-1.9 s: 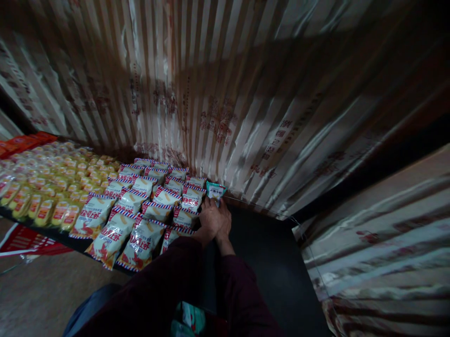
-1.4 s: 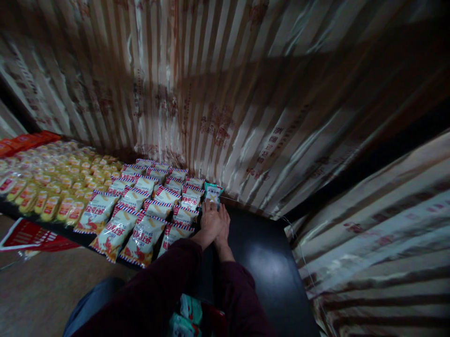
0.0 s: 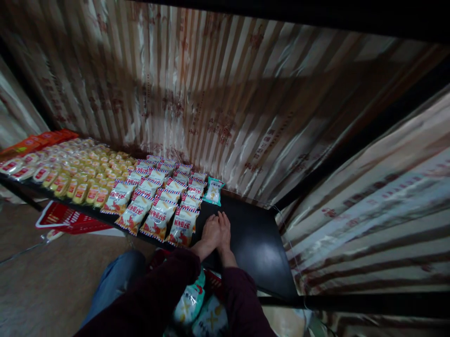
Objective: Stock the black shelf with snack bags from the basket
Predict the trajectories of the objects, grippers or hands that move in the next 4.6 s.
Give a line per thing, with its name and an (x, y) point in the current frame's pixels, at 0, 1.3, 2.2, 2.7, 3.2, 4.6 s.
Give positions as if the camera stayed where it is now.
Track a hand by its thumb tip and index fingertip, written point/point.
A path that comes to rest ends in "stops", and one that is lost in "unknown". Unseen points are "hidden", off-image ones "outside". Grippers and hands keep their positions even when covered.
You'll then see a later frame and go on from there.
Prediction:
teal snack bag: hidden (184, 285) (181, 296) (188, 293) (193, 295) (189, 303)
left hand: (218, 224)/(223, 218) (173, 306)/(189, 283) (173, 298)/(177, 283) (184, 302)/(182, 293) (188, 296)/(186, 298) (189, 294)/(198, 293)
right hand: (216, 224)/(217, 213) (187, 286)/(190, 272) (193, 293)/(192, 289) (204, 287)/(203, 280) (192, 307)/(192, 292) (200, 308)/(199, 291)

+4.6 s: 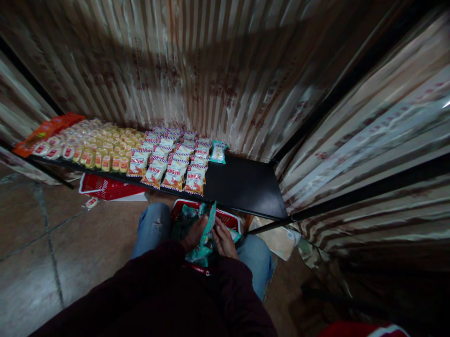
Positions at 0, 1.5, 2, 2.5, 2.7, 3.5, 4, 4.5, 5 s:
teal snack bag: (209, 225) (214, 218) (220, 210) (225, 209) (226, 206) (226, 192) (225, 188) (226, 183) (228, 175)
left hand: (208, 218)/(214, 219) (218, 213)/(221, 211) (213, 208)/(218, 205) (220, 216)/(221, 205) (219, 213)/(219, 202) (218, 199)/(217, 191) (216, 194)/(214, 185) (217, 191)/(217, 182) (218, 188)/(219, 177)
right hand: (217, 226)/(215, 220) (220, 223)/(221, 214) (215, 224)/(223, 211) (232, 221)/(228, 214) (231, 216)/(227, 211) (232, 200)/(229, 199) (230, 195)/(227, 196) (232, 191)/(229, 189) (230, 184)/(234, 181)

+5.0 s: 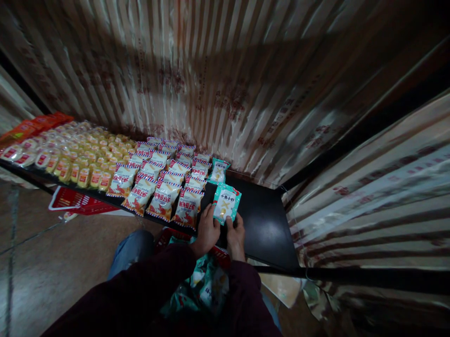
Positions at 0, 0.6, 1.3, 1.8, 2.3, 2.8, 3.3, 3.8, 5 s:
teal snack bag: (226, 204) (221, 189) (219, 182) (219, 180) (219, 178) (219, 178) (218, 178) (219, 177) (214, 183)
left hand: (213, 221)/(215, 205) (216, 207)/(214, 198) (217, 201)/(217, 194) (216, 201)/(217, 192) (215, 203)/(218, 190) (216, 200)/(217, 189) (217, 200)/(218, 188) (217, 200)/(217, 189) (217, 240)/(220, 229)
right hand: (228, 216)/(232, 210) (226, 201)/(228, 196) (224, 193)/(226, 188) (224, 191)/(228, 187) (224, 184)/(229, 180) (223, 182)/(228, 178) (222, 186)/(231, 179) (221, 188)/(223, 180) (220, 230)/(216, 224)

